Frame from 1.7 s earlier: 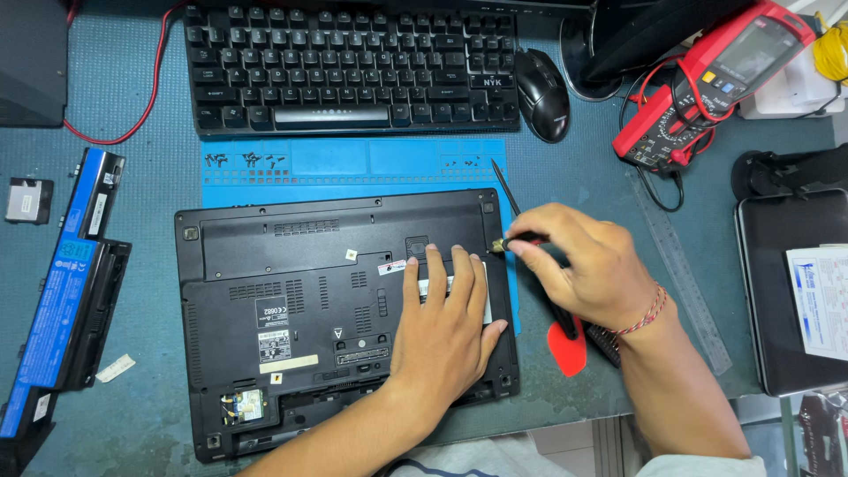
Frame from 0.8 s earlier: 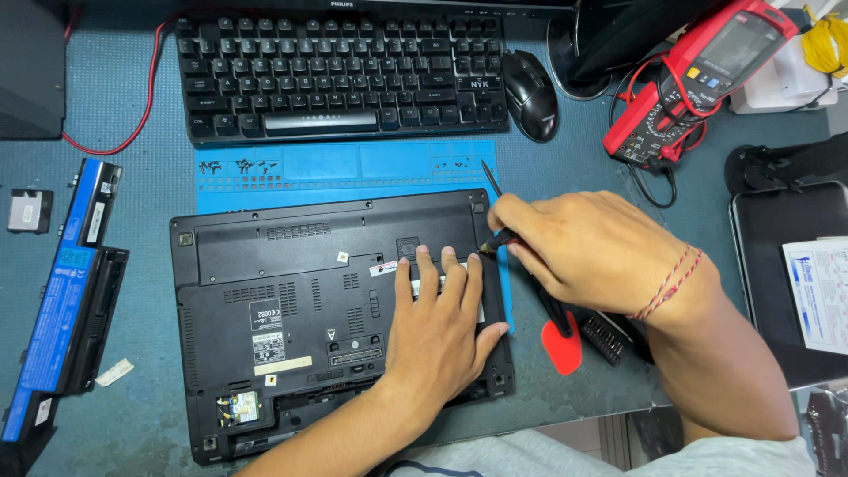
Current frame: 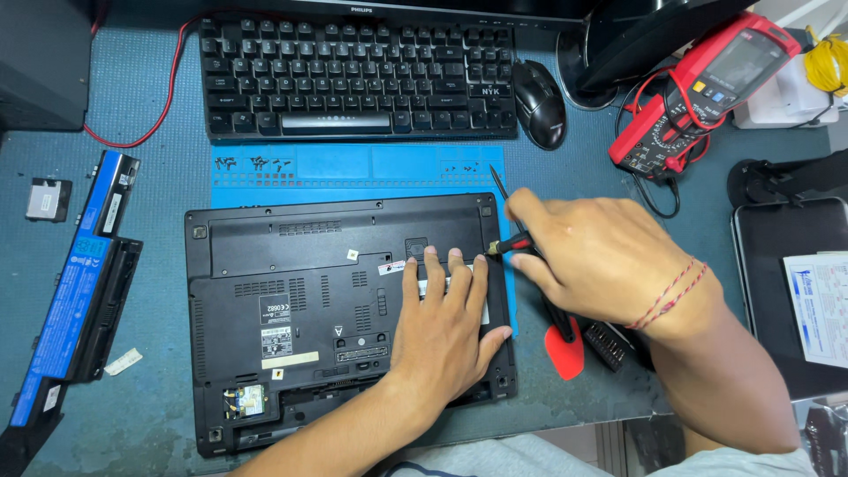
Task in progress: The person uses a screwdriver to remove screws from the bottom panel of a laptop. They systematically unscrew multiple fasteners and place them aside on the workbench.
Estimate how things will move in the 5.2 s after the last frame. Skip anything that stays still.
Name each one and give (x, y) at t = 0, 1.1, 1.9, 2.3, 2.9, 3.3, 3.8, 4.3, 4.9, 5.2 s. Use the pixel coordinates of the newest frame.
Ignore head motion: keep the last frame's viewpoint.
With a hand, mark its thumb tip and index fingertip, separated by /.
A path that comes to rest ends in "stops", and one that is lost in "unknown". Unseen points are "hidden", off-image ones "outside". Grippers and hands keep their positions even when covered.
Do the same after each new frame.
black and red screwdriver with brass collar: (514, 244) (512, 246) (531, 181) (523, 180) (504, 184) (507, 173) (493, 188) (493, 192) (501, 186) (500, 189)
left hand: (510, 332)/(479, 258) (510, 332)/(474, 259) (494, 277)/(467, 233) (474, 244)/(469, 201) (474, 245)/(469, 201) (466, 256)/(466, 202) (454, 255)/(454, 202) (435, 256)/(442, 204) (382, 260)/(387, 205) (382, 262)/(386, 208)
right hand: (519, 260)/(532, 219) (504, 251)/(536, 230) (532, 185)/(540, 173) (514, 183)/(528, 178) (501, 190)/(503, 183) (497, 184)/(523, 166) (495, 170)/(537, 173) (498, 187)/(514, 169) (504, 197)/(518, 167) (505, 196)/(521, 174)

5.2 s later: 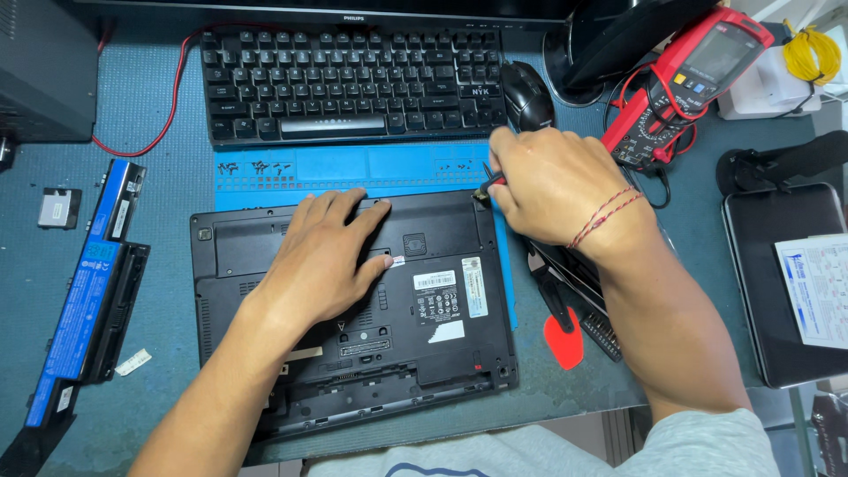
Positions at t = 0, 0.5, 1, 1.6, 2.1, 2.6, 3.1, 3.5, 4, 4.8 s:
black and red screwdriver with brass collar: (493, 183) (497, 179) (454, 208) (447, 180) (479, 179) (425, 184) (409, 184) (383, 172) (351, 215) (349, 239)
left hand: (383, 259)/(385, 207) (387, 294)/(390, 236) (342, 308)/(369, 244) (336, 268)/(360, 249) (335, 256)/(344, 218) (337, 262)/(335, 203) (317, 260)/(323, 206) (321, 267)/(312, 205) (316, 265)/(309, 203) (312, 265)/(308, 204)
right hand: (498, 189)/(512, 169) (494, 171)/(532, 177) (448, 219)/(452, 181) (454, 187)/(475, 120) (488, 165)/(482, 109) (425, 257)/(387, 194) (403, 256)/(379, 198) (376, 184)/(355, 122) (349, 210)/(358, 189) (344, 242)/(339, 222)

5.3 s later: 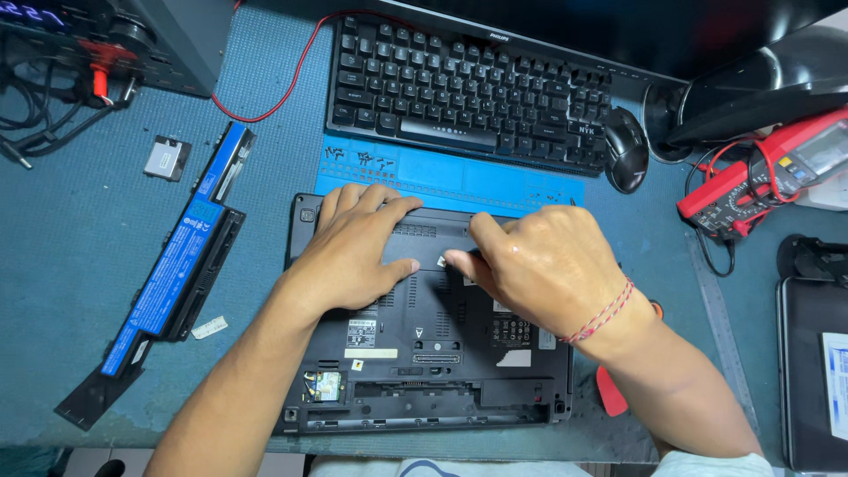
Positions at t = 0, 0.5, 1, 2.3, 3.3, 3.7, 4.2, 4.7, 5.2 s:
black and red screwdriver with brass collar: (469, 257) (460, 262) (463, 256) (458, 258) (455, 259) (418, 246) (396, 241) (385, 246) (385, 246)
left hand: (410, 268)/(414, 205) (418, 269)/(422, 203) (419, 266)/(422, 202) (417, 267)/(421, 203) (376, 249)/(390, 198) (365, 253)/(380, 197) (357, 263)/(371, 204) stops
right hand: (467, 249)/(497, 249) (480, 263)/(471, 244) (458, 257)/(506, 253) (475, 263)/(479, 242) (453, 262)/(488, 251) (420, 254)/(427, 239) (392, 240)/(400, 238) (382, 254)/(381, 242) (381, 256)/(382, 244)

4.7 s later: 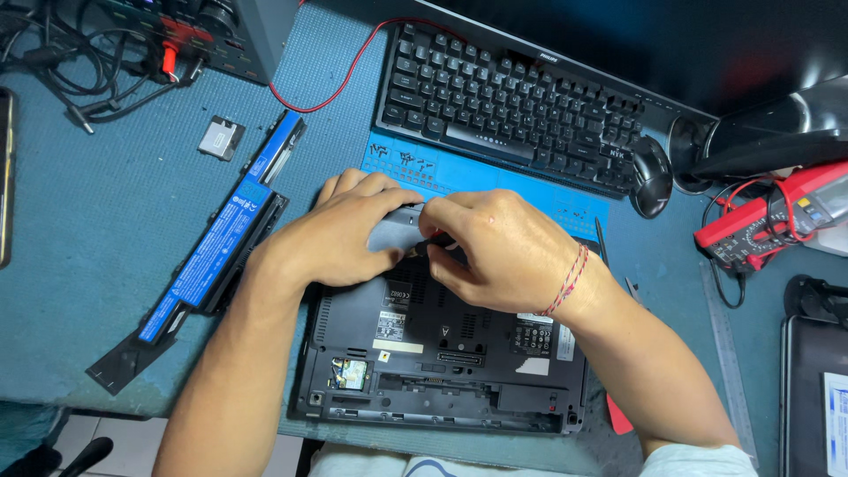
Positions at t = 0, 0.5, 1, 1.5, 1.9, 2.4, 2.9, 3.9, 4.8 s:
black and red screwdriver with brass collar: (433, 242) (433, 242) (419, 246) (413, 247) (414, 249) (415, 252) (418, 249) hidden hidden
left hand: (399, 260)/(414, 204) (399, 261)/(415, 204) (400, 264)/(415, 204) (398, 263)/(413, 203) (397, 261)/(412, 203) (397, 260)/(411, 205) (399, 260)/(413, 206) (399, 262)/(416, 213) (378, 254)/(400, 204)
right hand: (431, 250)/(429, 238) (430, 251)/(430, 241) (429, 242)/(429, 240) (424, 238)/(447, 232) (426, 250)/(452, 236) (426, 256)/(422, 227) (427, 254)/(445, 235) (423, 246)/(429, 210) (425, 246)/(442, 237)

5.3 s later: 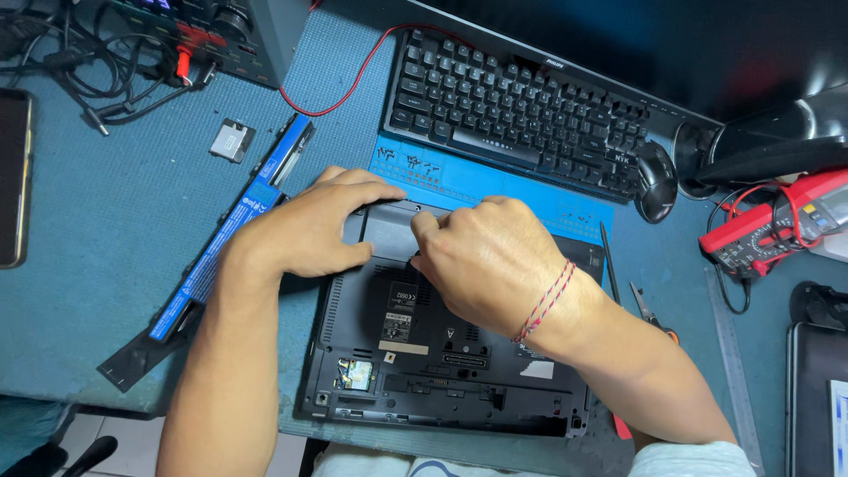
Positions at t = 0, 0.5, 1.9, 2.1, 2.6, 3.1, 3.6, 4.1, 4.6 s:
black and red screwdriver with brass collar: (416, 256) (397, 236) (360, 245) hidden hidden hidden hidden (472, 230) (640, 294)
left hand: (372, 251)/(399, 199) (358, 251)/(386, 198) (360, 257)/(387, 206) (360, 259)/(387, 202) (364, 257)/(391, 202) (363, 263)/(393, 200) (357, 266)/(393, 201) (382, 232)/(398, 199) (389, 251)/(406, 203)
right hand: (425, 247)/(444, 246) (399, 239)/(399, 234) (380, 248)/(386, 223) (386, 244)/(399, 229) (392, 252)/(391, 232) (387, 241)/(396, 240) (373, 251)/(382, 242) (477, 230)/(475, 223) (655, 310)/(665, 304)

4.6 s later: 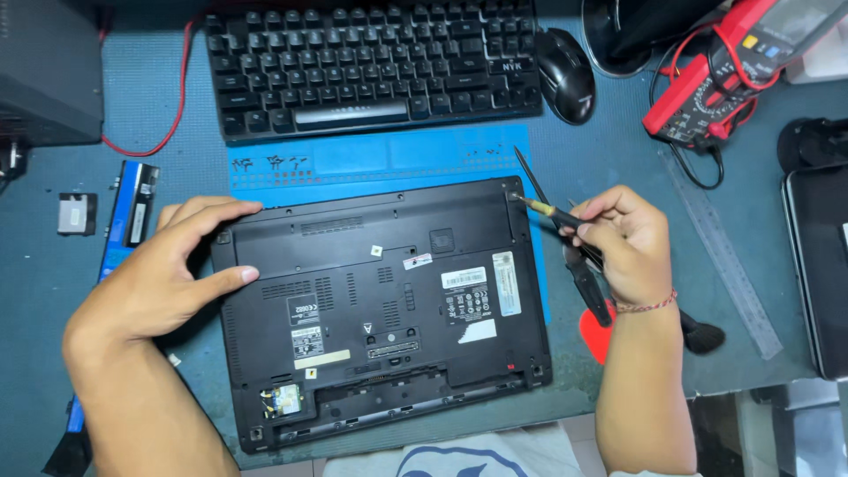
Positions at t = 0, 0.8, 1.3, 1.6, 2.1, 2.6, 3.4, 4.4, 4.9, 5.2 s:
black and red screwdriver with brass collar: (560, 217) (559, 245) (551, 228) (551, 228) (543, 220) (545, 222) (541, 188) (524, 282) (476, 327) (481, 332)
left hand: (252, 271)/(262, 210) (235, 279)/(262, 210) (233, 280)/(267, 210) (279, 232)/(274, 209) (286, 222)/(263, 216) (285, 202)/(247, 213) (375, 203)/(361, 200) (467, 293)/(487, 248) (433, 330)/(442, 317) (430, 331)/(435, 322)
right hand: (582, 230)/(587, 221) (561, 252)/(555, 242) (536, 223)/(534, 228) (536, 219)/(536, 222) (524, 218)/(527, 212) (524, 216)/(531, 217) (538, 195)/(532, 167) (531, 278)/(506, 273) (486, 318)/(461, 321) (487, 324)/(461, 322)

